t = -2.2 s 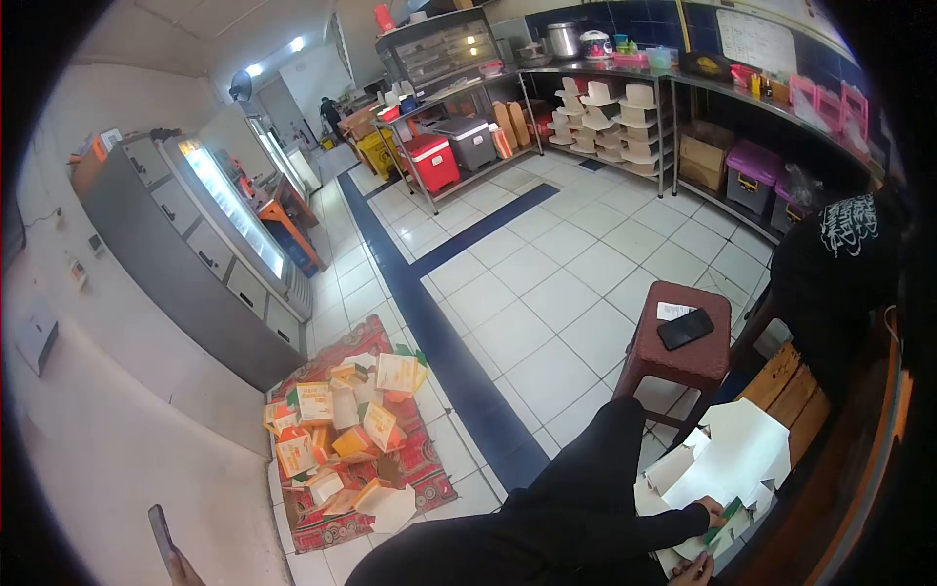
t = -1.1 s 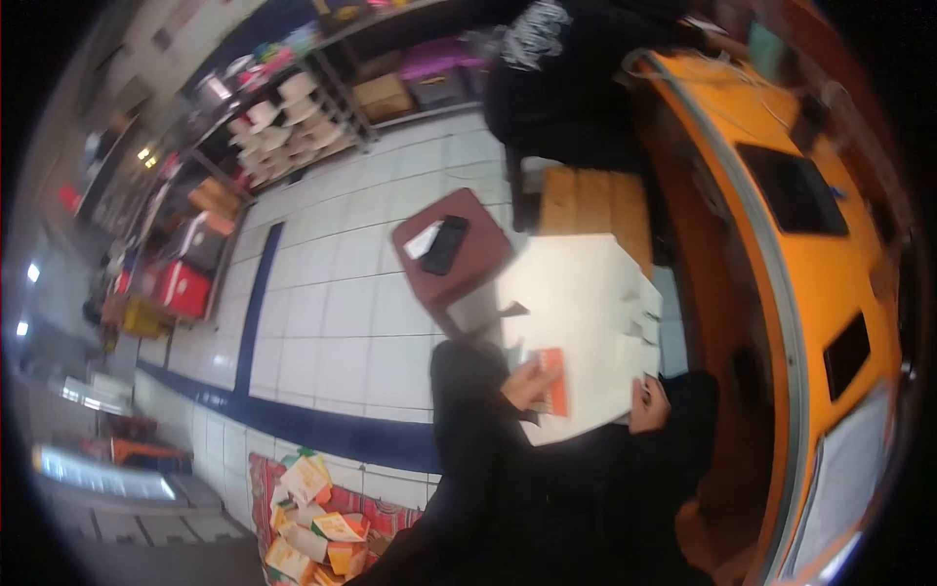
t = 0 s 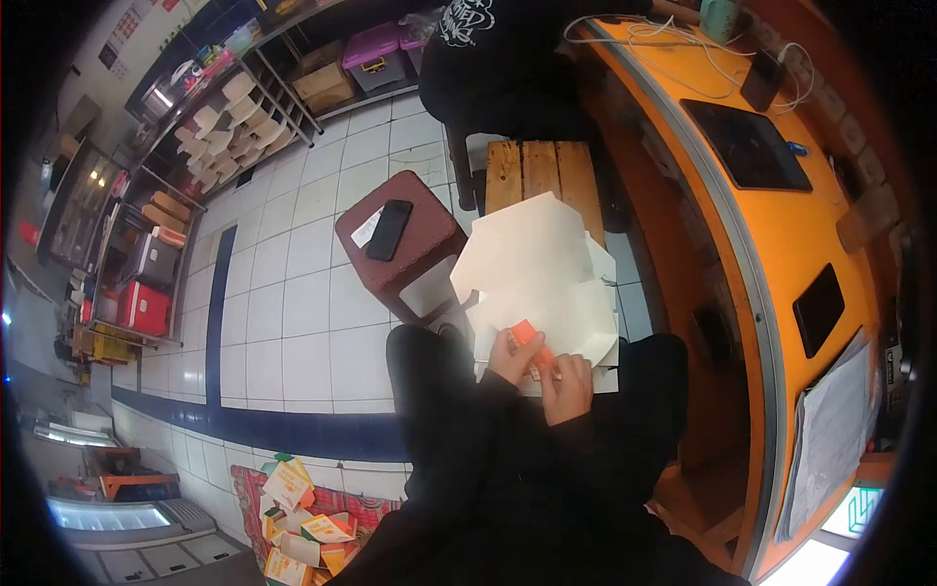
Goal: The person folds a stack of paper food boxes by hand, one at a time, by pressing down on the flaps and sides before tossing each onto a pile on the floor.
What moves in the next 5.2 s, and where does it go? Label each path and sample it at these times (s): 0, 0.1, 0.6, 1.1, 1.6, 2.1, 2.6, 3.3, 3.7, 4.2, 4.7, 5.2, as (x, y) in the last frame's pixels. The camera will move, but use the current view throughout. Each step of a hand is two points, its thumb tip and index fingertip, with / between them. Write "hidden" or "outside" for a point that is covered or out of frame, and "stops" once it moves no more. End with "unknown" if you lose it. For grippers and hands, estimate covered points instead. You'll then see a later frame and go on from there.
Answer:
paper food box: (536, 286) (536, 293) (537, 310) (552, 319) (560, 317) (536, 326) (529, 324) (529, 336) (344, 362) (314, 559) stops
paper food box: hidden hidden hidden (550, 247) (550, 247) (550, 247) (550, 247) (550, 247) (550, 247) (550, 247) (541, 310) (544, 312)
left hand: (538, 334)/(528, 329) (531, 331)/(529, 328) (492, 321)/(492, 324) (509, 340)/(503, 339) (509, 329)/(501, 333) (586, 348)/(571, 347) (571, 327)/(572, 339) (498, 386)/(493, 371) (397, 377)/(394, 379) (316, 448)/(284, 442) (491, 346)/(477, 334) (496, 346)/(482, 332)
right hand: (548, 364)/(557, 367) (547, 362)/(556, 361) (515, 366)/(518, 355) (507, 354)/(510, 330) (609, 289)/(612, 285) (590, 307)/(594, 311) (577, 314)/(582, 317) (571, 379)/(579, 377) (545, 365)/(540, 329) (595, 346)/(622, 323) (607, 344)/(618, 339) (615, 334)/(625, 324)

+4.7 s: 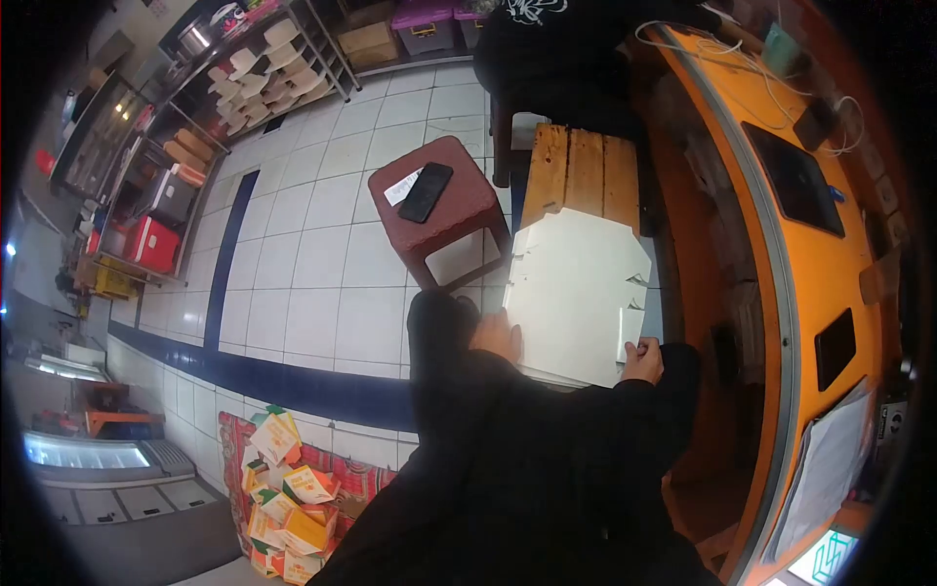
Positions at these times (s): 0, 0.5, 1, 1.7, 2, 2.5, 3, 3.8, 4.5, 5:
paper food box: (577, 297) (580, 300) (579, 299) (585, 299) (590, 296) (585, 287) (597, 286) (572, 295) (570, 265) (584, 289)
left hand: (517, 325)/(505, 311) (522, 326)/(510, 310) (529, 328)/(518, 303) (553, 349)/(548, 309) (574, 338)/(564, 302) (596, 316)/(596, 314) (612, 342)/(614, 326) (545, 312)/(543, 311) (556, 296)/(551, 295) (567, 320)/(563, 317)
right hand: (630, 342)/(641, 340) (640, 335)/(650, 326) (625, 341)/(645, 323) (583, 353)/(610, 322) (607, 352)/(614, 326) (625, 365)/(638, 353) (620, 356)/(626, 343) (624, 345)/(626, 338) (570, 362)/(580, 363) (567, 354)/(580, 344)

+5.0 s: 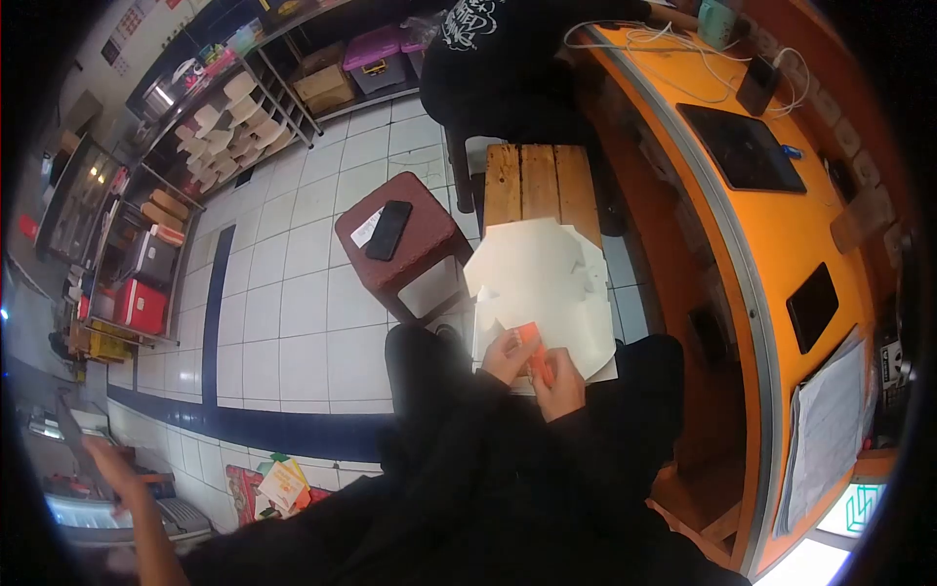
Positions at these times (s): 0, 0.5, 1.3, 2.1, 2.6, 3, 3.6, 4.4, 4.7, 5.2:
paper food box: (537, 300) (537, 307) (540, 311) (526, 322) (521, 323) (521, 334) (429, 414) (319, 497) stops
paper food box: hidden hidden (546, 245) (546, 245) (546, 245) (546, 245) (546, 245) (549, 296) (540, 309) (540, 307)
left hand: (532, 332)/(529, 330) (498, 323)/(495, 324) (492, 333)/(484, 328) (559, 332)/(558, 338) (512, 352)/(509, 336) (489, 379)/(488, 373) (297, 480)/(285, 486) (496, 338)/(475, 326) (506, 367)/(508, 334) (565, 336)/(552, 329)
right hand: (536, 364)/(547, 353) (519, 361)/(522, 351) (588, 303)/(599, 283) (571, 319)/(577, 325) (567, 355)/(575, 337) (553, 374)/(568, 377) (592, 342)/(618, 319) (612, 330)/(614, 327) (567, 351)/(576, 324) (580, 355)/(575, 332)

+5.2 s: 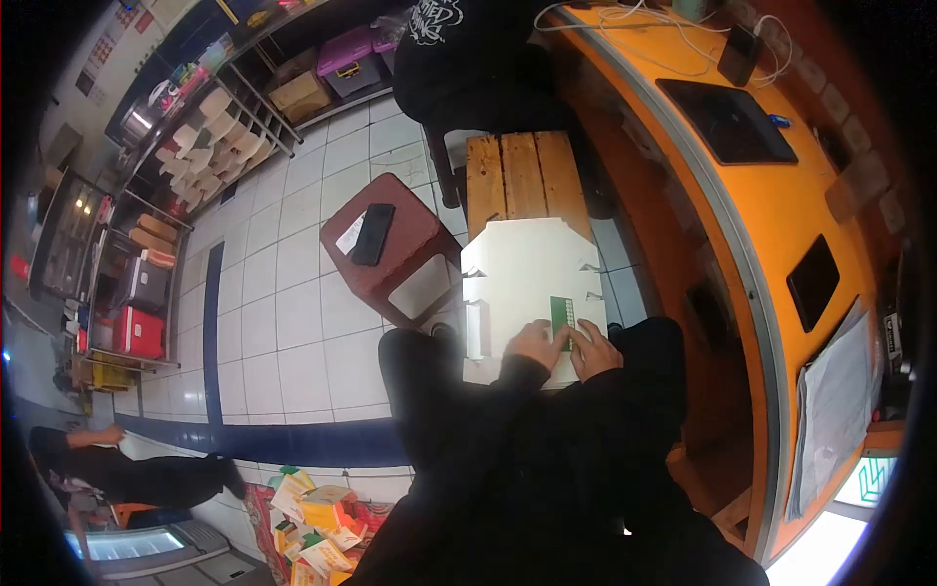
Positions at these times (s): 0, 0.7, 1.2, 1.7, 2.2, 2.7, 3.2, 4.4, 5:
paper food box: (531, 300) (529, 287) (532, 297) (500, 306) (490, 290) (528, 289) (529, 302) (532, 330) (522, 331)
left hand: (558, 328)/(545, 322) (562, 319)/(564, 314) (538, 318)/(538, 296) (490, 329)/(496, 324) (496, 316)/(491, 314) (529, 335)/(521, 332) (483, 320)/(481, 326) (564, 338)/(548, 333) (563, 322)/(563, 335)
right hand: (577, 346)/(569, 324) (575, 347)/(576, 338) (577, 333)/(581, 328) (582, 336)/(584, 326) (516, 388)/(516, 376) (535, 355)/(546, 357) (516, 360)/(520, 353) (588, 298)/(594, 302) (567, 320)/(574, 323)

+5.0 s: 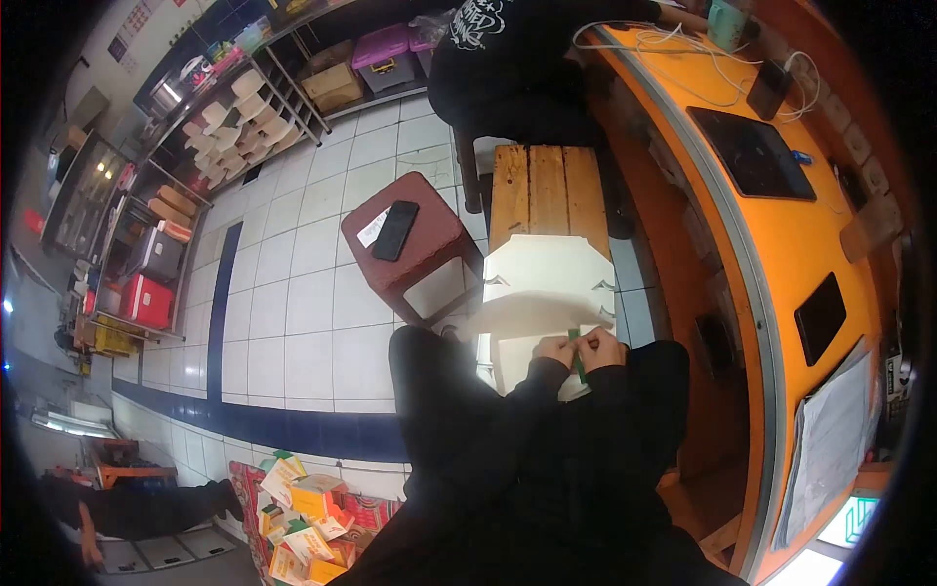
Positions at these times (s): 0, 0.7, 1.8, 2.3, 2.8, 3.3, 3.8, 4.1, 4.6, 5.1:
flat white paper box blanks: (549, 262) (549, 262) (549, 262) (549, 262) (549, 262) (549, 262) (549, 262) (549, 262) (549, 262) (549, 315)
left hand: (574, 336)/(573, 349) (507, 384)/(499, 379) (492, 336)/(473, 327) (493, 346)/(478, 334) (496, 347)/(481, 330) (496, 347)/(479, 329) (496, 345)/(478, 333) (495, 343)/(476, 333) (495, 343)/(477, 332) (493, 338)/(485, 327)
right hand: (578, 334)/(585, 338) (573, 380)/(583, 379) (596, 356)/(621, 341) stops

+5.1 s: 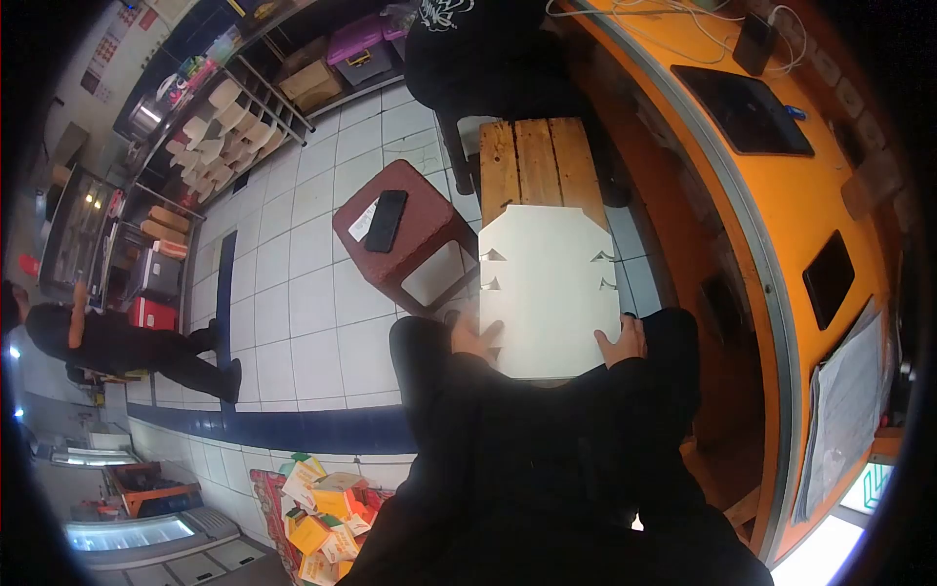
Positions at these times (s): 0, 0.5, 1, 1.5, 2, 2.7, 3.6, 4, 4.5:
flat white paper box blanks: (549, 292) (551, 276) (538, 265) (541, 278) (544, 275) (544, 279) (545, 283) (546, 284) (540, 295)
left hand: (495, 320)/(485, 310) (495, 319)/(489, 300) (493, 293)/(485, 279) (516, 280)/(511, 283) (499, 319)/(488, 290) (511, 345)/(499, 342) (495, 338)/(476, 328) (519, 356)/(521, 355) (517, 376)/(525, 359)
right hand: (599, 330)/(624, 312) (603, 317)/(609, 304) (595, 283)/(603, 268) (582, 293)/(584, 295) (599, 323)/(608, 299) (589, 344)/(596, 340) (563, 350)/(558, 330) (564, 366)/(561, 360) (546, 295)/(548, 269)

